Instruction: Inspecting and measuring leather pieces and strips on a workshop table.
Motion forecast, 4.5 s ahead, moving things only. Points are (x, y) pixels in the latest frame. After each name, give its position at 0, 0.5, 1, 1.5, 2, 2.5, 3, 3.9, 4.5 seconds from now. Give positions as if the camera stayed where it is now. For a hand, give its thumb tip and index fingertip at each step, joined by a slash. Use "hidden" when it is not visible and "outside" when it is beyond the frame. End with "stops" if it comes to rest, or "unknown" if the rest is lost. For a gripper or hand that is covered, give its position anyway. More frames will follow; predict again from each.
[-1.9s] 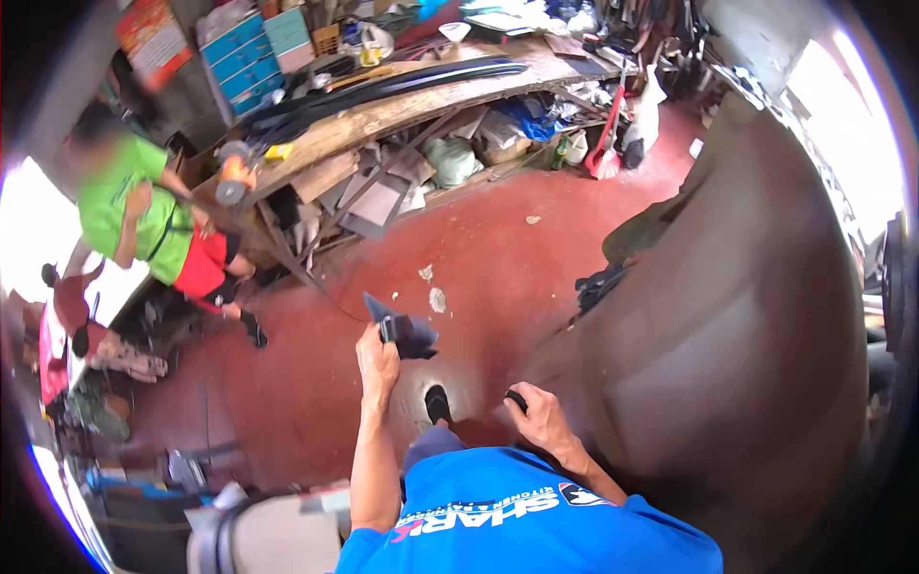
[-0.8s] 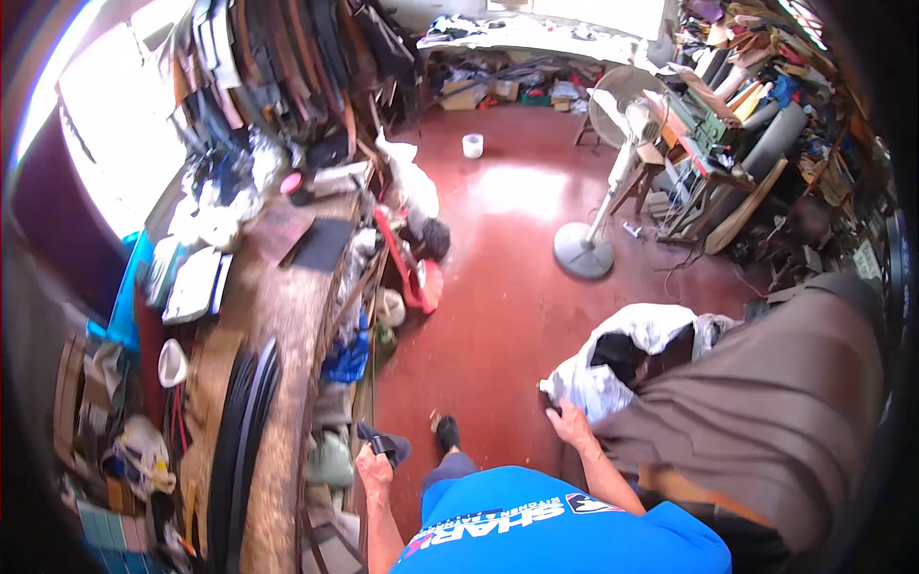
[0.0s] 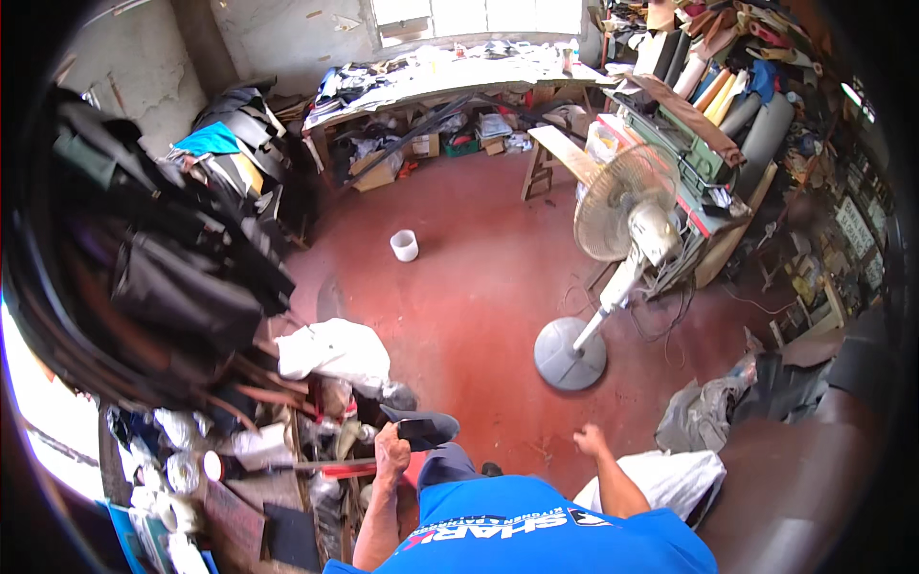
rounded black leather panel: (428, 426) (416, 258) (466, 162) (434, 115) (448, 65) (431, 97) (428, 81) stops
long black leather strip: (414, 429) (409, 246) (457, 151) (433, 106) (437, 59) (437, 99) (434, 74) (448, 82) (447, 90)
left hand: (402, 440)/(411, 426) (407, 258)/(413, 252) (452, 160)/(458, 156) (431, 111)/(435, 111) (432, 62)/(437, 62) (419, 97)/(422, 99) (427, 77)/(427, 75) (432, 89)/(428, 93) (420, 100)/(415, 101)
right hand: (576, 438)/(576, 440) (547, 375)/(553, 379) (548, 256)/(554, 260) (511, 149)/(513, 150) (512, 92)/(513, 92) (514, 91)/(516, 87) (485, 73)/(486, 70) (471, 81)/(473, 83) (476, 88)/(479, 89)

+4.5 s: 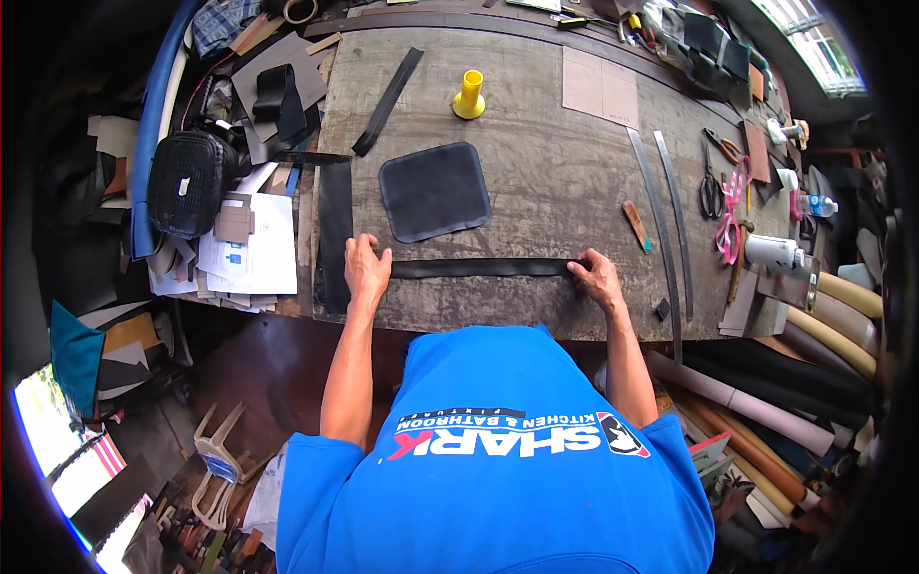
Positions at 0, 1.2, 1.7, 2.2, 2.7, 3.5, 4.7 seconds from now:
rounded black leather panel: (435, 191) (502, 203) (524, 184) (516, 187) (516, 187) (515, 180) (502, 181)
left hand: (395, 253)/(379, 248) (508, 251)/(515, 261) (520, 208)/(517, 205) (494, 188)/(488, 187) (492, 191)/(486, 190) (490, 194)/(485, 185) (537, 260)/(521, 213)
right hand: (572, 265)/(581, 263) (539, 261)/(529, 235) (554, 209)/(557, 183) (522, 221)/(535, 187) (514, 235)/(533, 196) (516, 228)/(531, 195) (530, 211)/(536, 191)

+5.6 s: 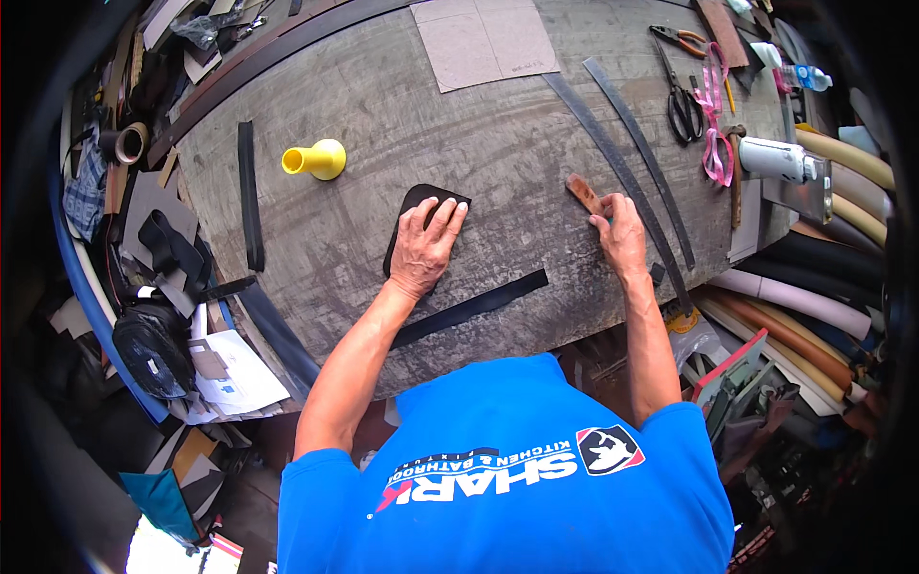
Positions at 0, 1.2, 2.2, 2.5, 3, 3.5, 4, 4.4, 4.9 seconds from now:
rounded black leather panel: (424, 215) (426, 223) (430, 249) (398, 246) stops
flat brown knife with teal tip: (589, 199) (484, 217) (526, 260) (495, 249) (458, 213) (451, 205) (463, 195) (455, 197) (459, 223)
left hand: (449, 233)/(465, 205) (446, 238)/(467, 212) (427, 223)/(429, 204) (371, 238)/(355, 237) (385, 257)/(369, 244) (385, 264)/(372, 245) (382, 262)/(371, 244) (386, 262)/(371, 246) (394, 262)/(371, 246)
right hand: (596, 217)/(610, 203) (481, 241)/(486, 217) (522, 260)/(517, 253) (485, 253)/(489, 248) (439, 236)/(455, 227) (439, 229)/(460, 196) (440, 220)/(462, 194) (442, 225)/(464, 194) (449, 233)/(465, 206)

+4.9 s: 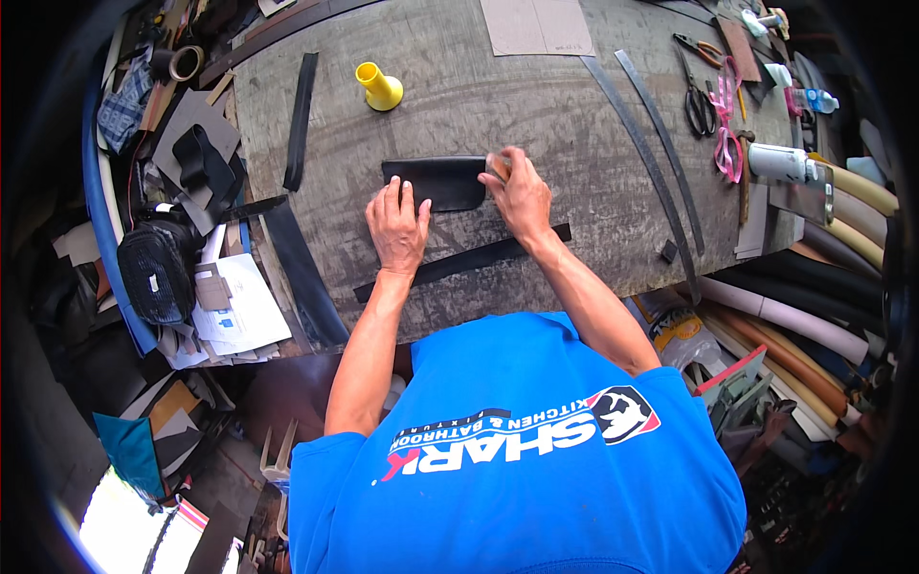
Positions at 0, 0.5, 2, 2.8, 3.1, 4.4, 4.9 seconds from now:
rounded black leather panel: (435, 184) (419, 183) (421, 184) (443, 180) (413, 174) (378, 148) (378, 148)
flat brown knife with teal tip: (498, 166) (476, 229) (500, 164) (626, 123) (625, 146) stops
left hand: (428, 203)/(409, 183) (467, 197)/(479, 170) (464, 195)/(482, 173) (439, 179)/(434, 152) (401, 169)/(399, 153) (384, 226)/(353, 210) (314, 104)/(312, 95)
right hand: (485, 180)/(503, 157) (489, 230)/(477, 201) (499, 185)/(498, 163) (623, 134)/(626, 119) (569, 172)/(582, 139) (528, 176)/(535, 151) (498, 112)/(498, 97)

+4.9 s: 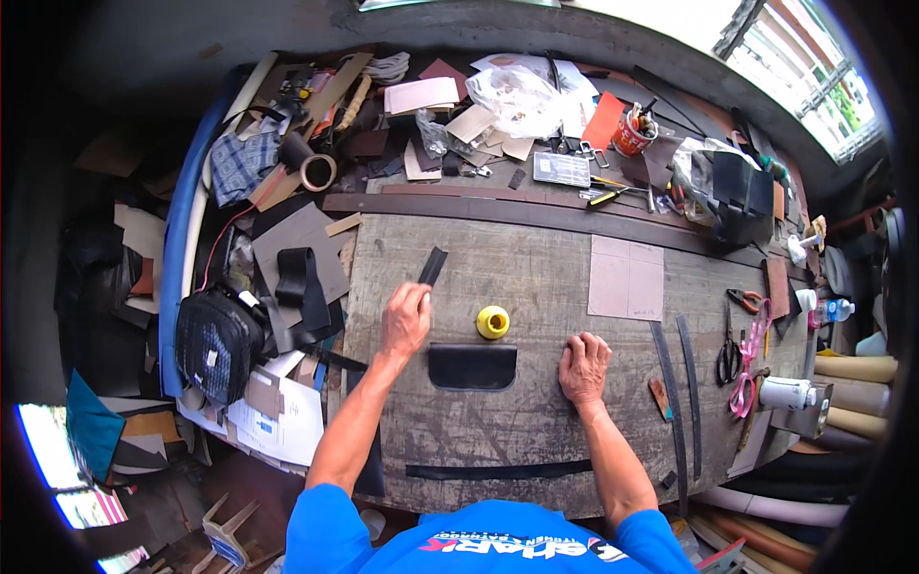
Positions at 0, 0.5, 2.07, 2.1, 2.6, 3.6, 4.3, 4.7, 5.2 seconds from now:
black zipper strip: (425, 280) (425, 280) (430, 256) (431, 256) (454, 408) (542, 518) (515, 521) (519, 507) (520, 521)
small metal zipper slider: hidden (488, 173) hidden hidden hidden (561, 473) (541, 482) (540, 500) (531, 498)
left hand: (428, 298)/(429, 289) (487, 183)/(489, 170) (438, 255)/(424, 244) (438, 256)/(425, 246) (463, 397)/(461, 384) (551, 502)/(553, 499) (530, 494)/(535, 483) (525, 486)/(526, 475) (528, 490)/(534, 479)
right hand: (570, 352)/(575, 340) (572, 364)/(576, 348) (572, 436)/(568, 431) (574, 436)/(570, 432) (509, 424)/(508, 406) (560, 485)/(558, 480) (541, 494)/(537, 487) (555, 502)/(554, 494) (545, 504)/(542, 497)

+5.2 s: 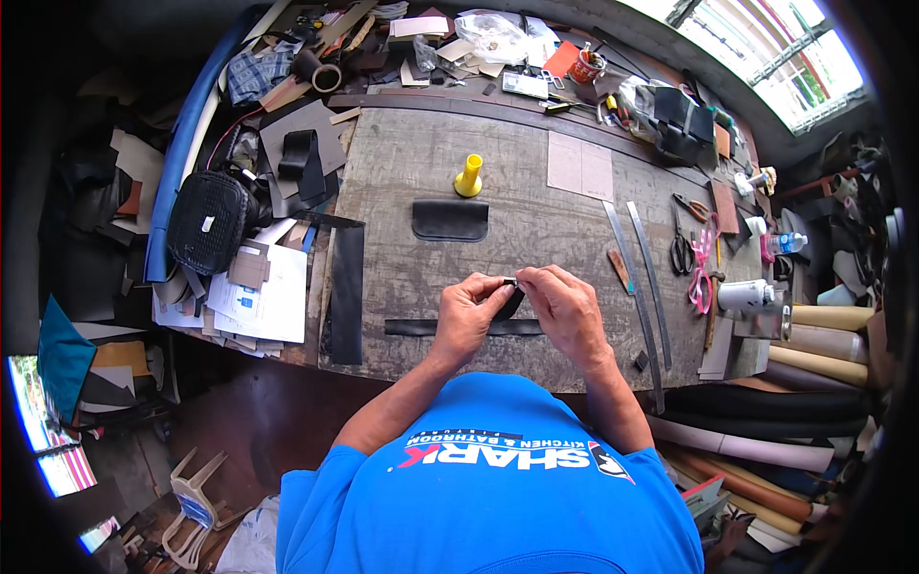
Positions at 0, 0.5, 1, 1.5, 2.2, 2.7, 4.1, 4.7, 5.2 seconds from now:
black zipper strip: (508, 303) (507, 304) (508, 307) (508, 313) (506, 316) (505, 312) (503, 314) (506, 305) (523, 285)

